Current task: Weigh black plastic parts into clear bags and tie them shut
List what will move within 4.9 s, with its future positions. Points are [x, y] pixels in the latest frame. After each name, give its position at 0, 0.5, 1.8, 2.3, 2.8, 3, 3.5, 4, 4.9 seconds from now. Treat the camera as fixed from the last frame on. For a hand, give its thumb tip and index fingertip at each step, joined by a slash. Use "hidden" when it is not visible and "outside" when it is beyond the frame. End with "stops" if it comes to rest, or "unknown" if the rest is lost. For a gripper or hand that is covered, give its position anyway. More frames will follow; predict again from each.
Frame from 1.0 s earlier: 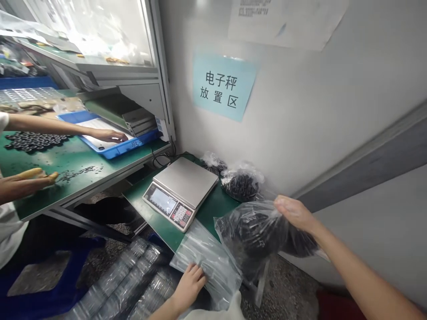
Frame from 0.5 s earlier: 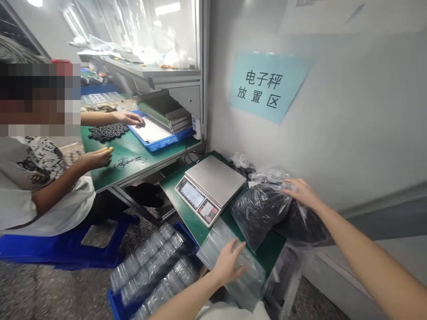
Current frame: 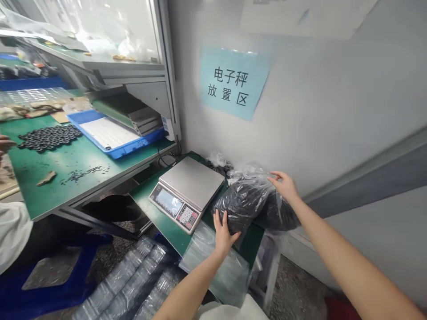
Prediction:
empty clear plastic bag: [217, 265] [217, 265] [217, 265] [217, 265] [219, 262] [221, 262] [203, 259] [189, 182] [194, 178]
left hand: [236, 232]/[226, 212] [229, 230]/[217, 212] [183, 222]/[184, 223] unknown
right hand: [266, 174]/[269, 174] [255, 176]/[260, 176] [252, 181]/[258, 184] stops

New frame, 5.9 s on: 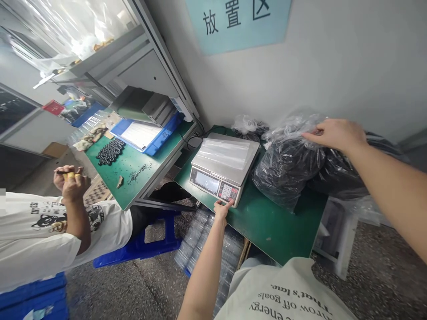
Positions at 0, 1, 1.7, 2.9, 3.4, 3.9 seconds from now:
empty clear plastic bag: [225, 154] [225, 154] [237, 174] [285, 219] stops
right hand: [301, 135]/[314, 140] [301, 136]/[312, 140] [301, 135]/[306, 142] stops

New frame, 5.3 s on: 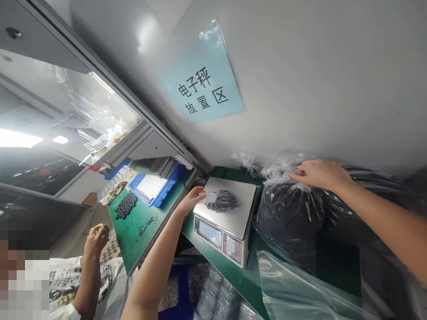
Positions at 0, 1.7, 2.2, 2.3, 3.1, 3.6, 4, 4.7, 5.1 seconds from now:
large clear bag of black parts: [290, 216] [295, 206] [293, 207] [293, 208] [289, 212] [291, 220] [295, 234] [301, 231] [311, 249]
large clear bag of black parts: [366, 209] [366, 209] [366, 209] [366, 209] [366, 209] [366, 209] [366, 209] [357, 218] [353, 217]
left hand: [206, 192]/[206, 190] [227, 246]/[227, 245] [227, 244]/[227, 244] unknown
right hand: [291, 174]/[306, 181] [298, 173]/[312, 172] [297, 173]/[313, 174] [297, 173]/[312, 175] [293, 174]/[309, 178] [284, 174]/[297, 179] [297, 166]/[304, 175] [322, 152]/[320, 164] [330, 154]/[326, 166]

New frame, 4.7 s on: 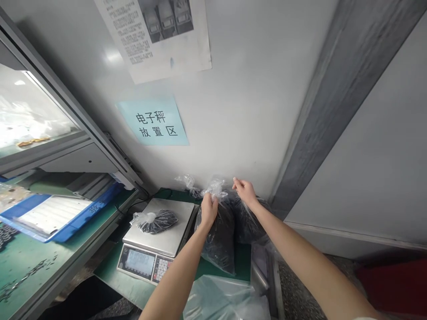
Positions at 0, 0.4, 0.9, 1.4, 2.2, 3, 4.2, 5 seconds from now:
large clear bag of black parts: [218, 233] [217, 241] [207, 275] [217, 284] [212, 288] [225, 276] [220, 281] [220, 281]
large clear bag of black parts: [248, 220] [247, 220] [227, 224] [214, 218] [216, 205] stops
handful of black plastic parts: hidden hidden hidden hidden hidden hidden [211, 255] [225, 258]
left hand: [217, 194]/[216, 197] [205, 222]/[210, 217] [186, 292]/[199, 295] [198, 295]/[211, 296] [185, 236]/[192, 241] [191, 256]/[188, 243] [201, 259]/[201, 256] [170, 233]/[168, 232]
right hand: [231, 178]/[231, 186] [234, 179]/[233, 187] [219, 177]/[219, 193] [196, 184]/[201, 193] [214, 270]/[212, 282] [234, 257]/[216, 253] [227, 251]/[226, 242] [232, 250]/[228, 245]

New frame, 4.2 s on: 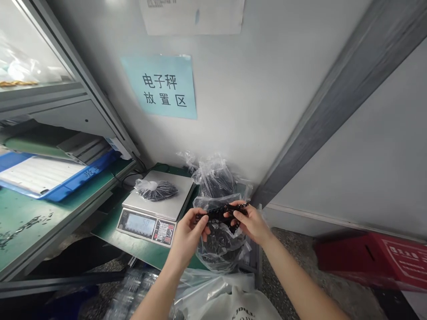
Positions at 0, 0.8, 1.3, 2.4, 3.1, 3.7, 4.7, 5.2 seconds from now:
handful of black plastic parts: [219, 213] [230, 217] [229, 218] [171, 196] [167, 204] [167, 204] [171, 203] [175, 189]
left hand: [212, 215]/[208, 215] [171, 202]/[169, 201] [230, 226]/[224, 206] [174, 190]/[174, 189] [160, 200]/[158, 197] [137, 201]/[136, 200] [173, 205]/[169, 203] [177, 176]/[182, 184]
right hand: [232, 212]/[230, 207] [236, 212]/[232, 209] [234, 211]/[228, 206] [228, 221]/[225, 219] [229, 237]/[222, 224] [228, 247]/[217, 219] [234, 236]/[227, 210] [257, 218]/[254, 205]

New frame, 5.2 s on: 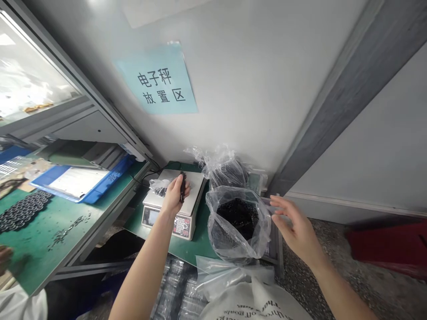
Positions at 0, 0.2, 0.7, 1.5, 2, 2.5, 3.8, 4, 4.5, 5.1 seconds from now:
large clear bag of black parts: [238, 226] [238, 226] [238, 226] [232, 230] hidden hidden [163, 177] [163, 178] [160, 181] [159, 182]
empty clear plastic bag: [227, 273] [227, 273] [227, 273] [227, 273] [227, 273] [228, 269] [229, 257] [232, 255] [234, 261] [201, 260]
small tied bag of black parts: [162, 188] [162, 188] [162, 188] [177, 221] [220, 243] [226, 232] stops
handful of black plastic parts: [183, 188] [222, 181] hidden hidden hidden hidden hidden hidden hidden hidden
left hand: [184, 174]/[190, 181] [225, 185]/[225, 183] [194, 170]/[194, 169] [158, 216]/[160, 213] [205, 234]/[206, 229] [224, 256]/[217, 237] [211, 273]/[202, 264] [218, 272]/[209, 269] [211, 267]/[214, 278] [168, 271]/[180, 271]
right hand: [271, 213]/[267, 198] [277, 209]/[266, 197] [285, 228]/[270, 208] [227, 205]/[226, 213] unknown

